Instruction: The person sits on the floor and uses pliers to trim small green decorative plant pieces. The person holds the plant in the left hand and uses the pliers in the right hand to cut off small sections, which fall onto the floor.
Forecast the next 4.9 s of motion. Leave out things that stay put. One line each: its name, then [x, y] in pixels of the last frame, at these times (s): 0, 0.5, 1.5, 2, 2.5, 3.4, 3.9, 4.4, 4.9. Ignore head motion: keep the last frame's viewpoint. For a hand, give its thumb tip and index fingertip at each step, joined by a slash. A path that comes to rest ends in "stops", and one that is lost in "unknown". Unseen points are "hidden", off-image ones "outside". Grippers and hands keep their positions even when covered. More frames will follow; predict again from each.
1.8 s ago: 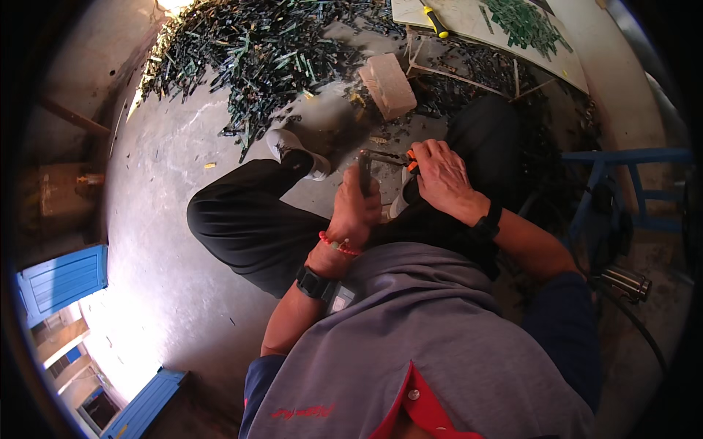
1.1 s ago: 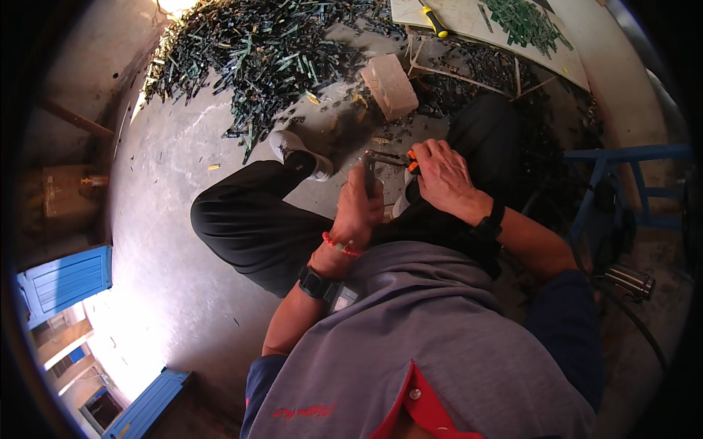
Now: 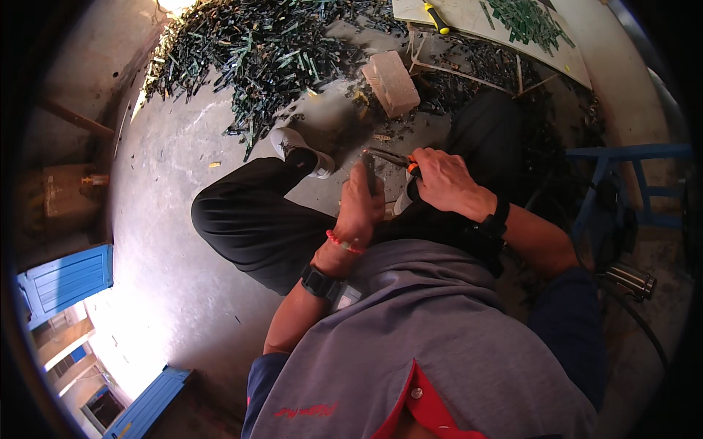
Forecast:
orange-handled needle-nose pliers: [405, 164] [407, 160] [409, 156] [404, 161] [413, 162] [410, 177] [398, 181] [392, 182] [389, 182]
left hand: [356, 159]/[373, 190] [357, 159]/[371, 193] [359, 162]/[374, 194] [356, 166]/[374, 192] [355, 159]/[371, 191] [354, 159]/[369, 190] [350, 157]/[368, 187] [344, 156]/[367, 186] [341, 157]/[368, 190]
right hand: [425, 179]/[421, 162] [426, 175]/[420, 155] [432, 160]/[424, 144] [423, 158]/[424, 154] [423, 188]/[412, 184] [423, 197]/[421, 184] [410, 203]/[412, 191] [397, 209]/[393, 195] [396, 203]/[393, 185]

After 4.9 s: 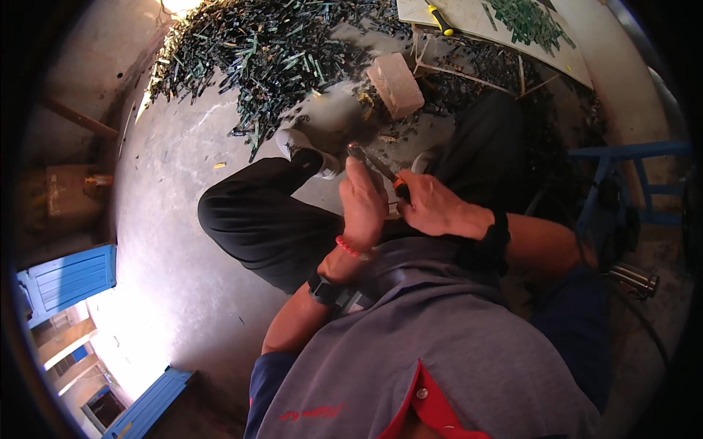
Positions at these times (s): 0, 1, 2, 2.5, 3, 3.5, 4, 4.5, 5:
orange-handled needle-nose pliers: [395, 181] [404, 180] [396, 179] [398, 173] [407, 151] [402, 170] [397, 174] [391, 170] [399, 153]
left hand: [348, 155]/[375, 188] [352, 151]/[369, 186] [354, 150]/[383, 177] [352, 146]/[382, 178] [349, 153]/[366, 194] [352, 150]/[369, 187] [349, 149]/[376, 184] [349, 144]/[383, 175] [348, 151]/[368, 186]
right hand: [402, 201]/[399, 184] [413, 198]/[413, 184] [407, 206]/[405, 188] [402, 192]/[405, 176] [422, 161]/[423, 145] [415, 188]/[416, 169] [408, 197]/[410, 179] [400, 194]/[403, 177] [420, 158]/[414, 145]

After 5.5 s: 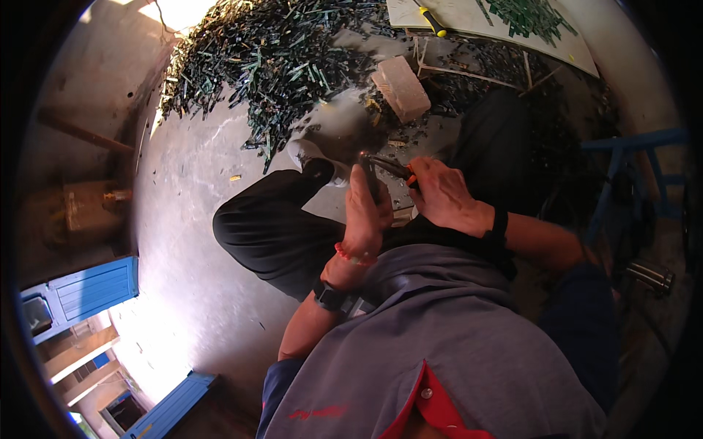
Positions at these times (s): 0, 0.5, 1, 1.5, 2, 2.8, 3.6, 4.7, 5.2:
orange-handled needle-nose pliers: [404, 173] [398, 185] [396, 186] [401, 159] [409, 153] [420, 168] [412, 180] [399, 182] [402, 159]
left hand: [354, 163]/[372, 198] [352, 162]/[383, 192] [354, 162]/[383, 185] [349, 165]/[372, 194] [355, 168]/[368, 197] [369, 166]/[383, 200] [358, 167]/[378, 199] [357, 158]/[386, 184] [349, 160]/[372, 188]
right hand: [416, 188]/[419, 172] [401, 206]/[406, 190] [398, 206]/[400, 192] [418, 166]/[417, 154] [431, 154]/[424, 142] [426, 184]/[429, 170] [424, 198]/[426, 180] [407, 206]/[403, 191] [420, 168]/[420, 156]

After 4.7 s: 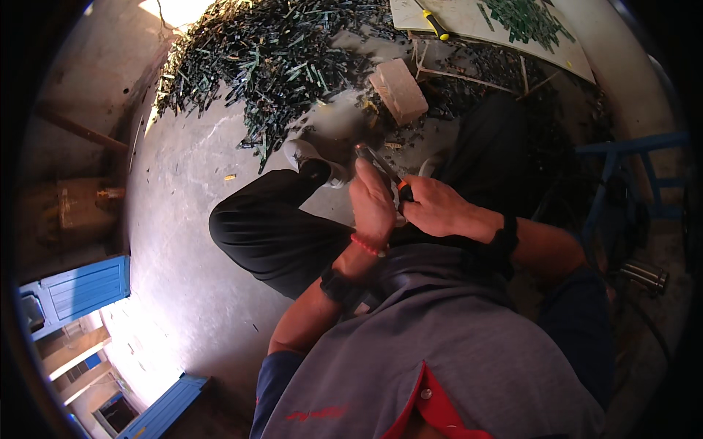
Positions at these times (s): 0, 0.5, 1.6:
orange-handled needle-nose pliers: [399, 182] [402, 160] [395, 182]
right hand: [407, 206]/[403, 192] [420, 169]/[420, 157] [401, 207]/[395, 195]

